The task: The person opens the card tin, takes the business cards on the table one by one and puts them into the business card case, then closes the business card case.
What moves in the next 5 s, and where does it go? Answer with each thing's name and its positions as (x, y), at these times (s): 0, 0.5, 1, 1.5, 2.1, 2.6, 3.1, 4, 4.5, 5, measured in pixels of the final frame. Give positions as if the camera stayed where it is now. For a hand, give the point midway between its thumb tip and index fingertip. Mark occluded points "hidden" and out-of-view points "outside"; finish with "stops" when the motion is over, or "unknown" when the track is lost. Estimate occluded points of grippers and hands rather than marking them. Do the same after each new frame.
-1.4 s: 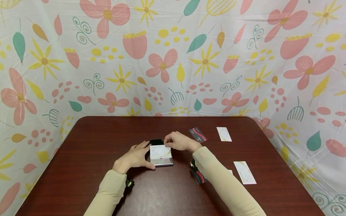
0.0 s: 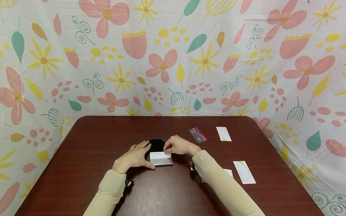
white business card: (229, 173) (229, 173) (229, 173) (229, 173) (229, 173) (229, 173) (229, 173) (222, 179) (223, 180) (219, 180)
right hand: (170, 153) (170, 154) (169, 154) (171, 151) (190, 150) (206, 161) (220, 168) (229, 176) (229, 176) (228, 170)

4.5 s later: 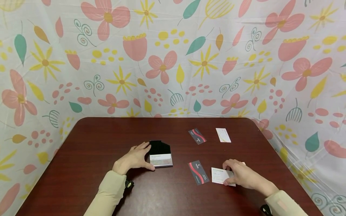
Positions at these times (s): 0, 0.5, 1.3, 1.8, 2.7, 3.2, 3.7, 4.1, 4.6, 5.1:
white business card: (222, 176) (218, 175) (200, 155) (185, 143) (166, 147) (160, 149) (161, 151) (160, 152) (160, 155) (160, 156)
right hand: (229, 177) (228, 170) (211, 152) (197, 141) (176, 143) (170, 144) (168, 144) (167, 146) (167, 149) (167, 152)

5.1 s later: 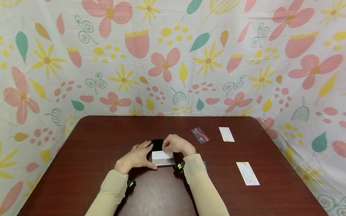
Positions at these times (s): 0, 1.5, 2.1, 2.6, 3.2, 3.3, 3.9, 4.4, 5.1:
right hand: (170, 151) (165, 145) (171, 139) (193, 142) (221, 150) (224, 151) (244, 165) (247, 170) (249, 169)

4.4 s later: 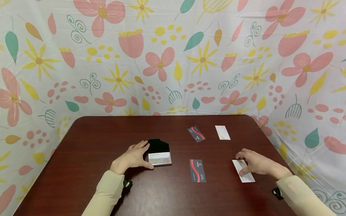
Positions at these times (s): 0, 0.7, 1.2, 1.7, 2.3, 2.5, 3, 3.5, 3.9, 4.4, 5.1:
white business card: (243, 171) (243, 175) (238, 175) (227, 163) (207, 154) (199, 150) (179, 148) (167, 144) (161, 145) (159, 145) (159, 151)
right hand: (243, 168) (245, 166) (246, 164) (240, 155) (222, 149) (213, 146) (193, 144) (180, 140) (174, 139) (172, 140) (172, 146)

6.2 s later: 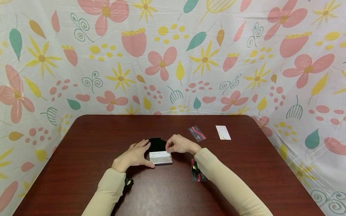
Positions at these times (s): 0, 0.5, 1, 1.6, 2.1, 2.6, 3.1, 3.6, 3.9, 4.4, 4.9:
right hand: (173, 152) (173, 153) (177, 144) (201, 131) (220, 132) (230, 135) (231, 136) (235, 137) (235, 137) (234, 136) (231, 129)

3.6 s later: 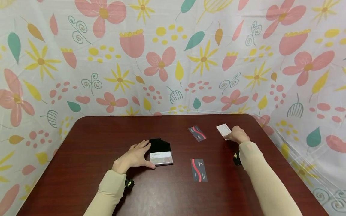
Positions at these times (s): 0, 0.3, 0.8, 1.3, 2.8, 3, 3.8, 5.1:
white business card: (224, 131) (224, 132) (222, 133) (220, 130) (177, 139) (171, 140) (161, 146) (160, 153)
right hand: (235, 136) (235, 137) (234, 135) (231, 129) (187, 135) (182, 136) (171, 141) (168, 148)

